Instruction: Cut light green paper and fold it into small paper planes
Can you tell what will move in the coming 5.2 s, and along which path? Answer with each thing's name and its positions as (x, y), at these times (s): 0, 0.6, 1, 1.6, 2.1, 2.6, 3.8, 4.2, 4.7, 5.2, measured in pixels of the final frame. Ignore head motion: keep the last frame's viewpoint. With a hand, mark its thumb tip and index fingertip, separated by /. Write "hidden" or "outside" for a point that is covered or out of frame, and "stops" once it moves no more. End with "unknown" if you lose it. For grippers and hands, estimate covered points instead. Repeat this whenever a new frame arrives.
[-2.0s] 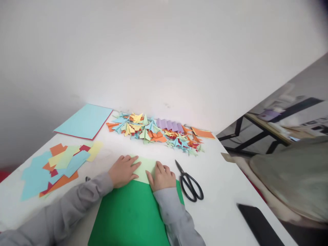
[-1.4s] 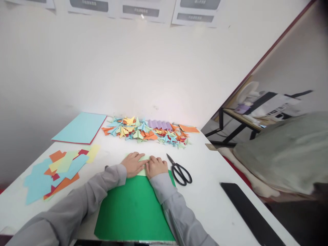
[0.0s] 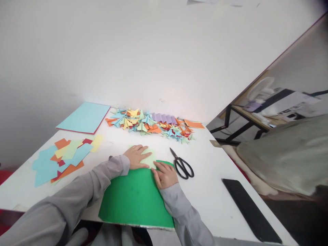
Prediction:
light green paper sheet: (146, 158) (147, 155) (142, 154) (141, 157) (141, 157) (139, 148) (144, 145) stops
left hand: (149, 167)/(152, 153) (148, 167)/(151, 155) (144, 172)/(149, 168) (126, 168)/(131, 166) (130, 166)/(132, 163) (136, 157)/(135, 157) (141, 151)/(144, 149) (135, 148)/(138, 147) (136, 150)/(140, 148) (138, 150)/(139, 148)
right hand: (154, 171)/(151, 170) (149, 165)/(148, 168) (150, 166)/(148, 169) (150, 167)/(147, 168) (147, 169)/(147, 167) (139, 156)/(138, 156) (146, 151)/(142, 149) stops

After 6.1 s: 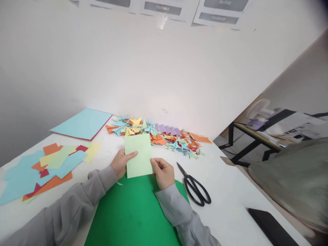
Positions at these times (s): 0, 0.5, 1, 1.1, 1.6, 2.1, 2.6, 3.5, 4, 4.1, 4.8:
light green paper sheet: (138, 156) (137, 158) (131, 152) (127, 147) (133, 153) (133, 155) (134, 153) (137, 160) (152, 159) (150, 156) (148, 160)
left hand: (140, 152)/(141, 149) (136, 148)/(139, 147) (130, 144)/(131, 142) (126, 141)/(126, 138) (132, 146)/(135, 144) (132, 150)/(138, 150) (136, 150)/(141, 151) (141, 157)/(141, 155) (146, 173)/(152, 169) (145, 171)/(150, 168) (139, 162)/(144, 162)
right hand: (151, 159)/(150, 162) (150, 160)/(149, 164) (148, 166)/(148, 168) (149, 166)/(148, 167) (150, 160)/(150, 166) (147, 161)/(149, 169) (147, 162)/(149, 167) (149, 164)/(150, 170) (149, 162)/(154, 170) (149, 162)/(152, 171) (154, 165)/(152, 164)

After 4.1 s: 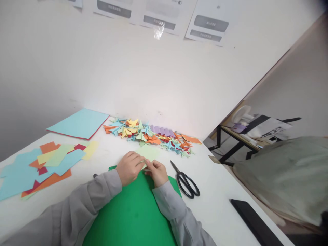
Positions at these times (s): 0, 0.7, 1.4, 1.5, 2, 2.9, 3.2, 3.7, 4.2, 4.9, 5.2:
light green paper sheet: (147, 154) (145, 157) (143, 159) (143, 157) (147, 154) (137, 151) (142, 155) (147, 146) (135, 154) (130, 148) (128, 147)
left hand: (142, 167)/(147, 165) (137, 159)/(141, 159) (141, 165)/(140, 164) (137, 161)/(136, 161) (129, 151)/(130, 152) (127, 151)/(132, 152) (131, 155)/(135, 156) (130, 144)/(128, 140) (139, 153)/(140, 150) (131, 148)/(133, 145) (130, 147)/(131, 144)
right hand: (146, 159)/(148, 168) (150, 162)/(148, 161) (148, 165)/(145, 165) (151, 163)/(148, 163) (155, 161)/(152, 162) (161, 158)/(158, 157) (152, 160)/(149, 158) (156, 155)/(155, 157) (144, 162)/(144, 166) (183, 180)/(185, 175) (179, 177)/(180, 172)

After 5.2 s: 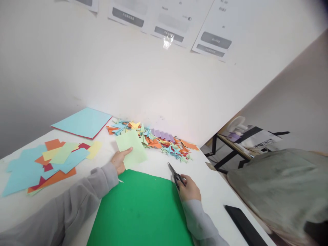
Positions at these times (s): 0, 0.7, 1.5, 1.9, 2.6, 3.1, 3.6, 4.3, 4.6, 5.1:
black scissors: (179, 179) (163, 167) (160, 166) (163, 170) (158, 175) stops
right hand: (179, 181)/(179, 176) (168, 158)/(153, 157) (167, 159)/(156, 154) (163, 159)/(152, 159) (156, 162)/(140, 167) (157, 162)/(141, 160) (159, 161)/(146, 156) (158, 161)/(145, 156) (156, 164)/(144, 157) (163, 160)/(144, 157)

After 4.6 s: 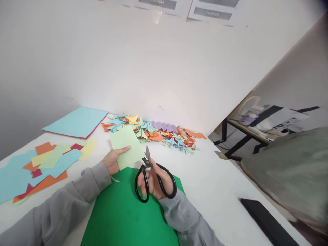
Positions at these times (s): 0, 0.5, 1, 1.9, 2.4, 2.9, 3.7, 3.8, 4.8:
left hand: (132, 148)/(134, 146) (132, 149)/(133, 143) (132, 148)/(132, 142) (133, 149)/(131, 141) (132, 149)/(131, 142) (131, 147)/(130, 143) (132, 151)/(131, 143) (131, 150)/(131, 143) (133, 155)/(134, 146)
right hand: (151, 161)/(140, 153) (159, 155)/(139, 154) stops

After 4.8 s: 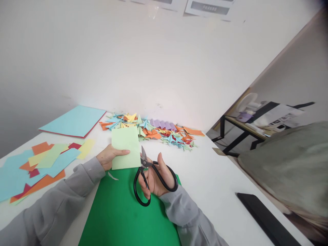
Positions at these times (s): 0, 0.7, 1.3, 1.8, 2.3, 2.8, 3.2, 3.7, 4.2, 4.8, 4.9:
light green paper sheet: (126, 148) (126, 149) (126, 152) (126, 152) (127, 153) (127, 155) stops

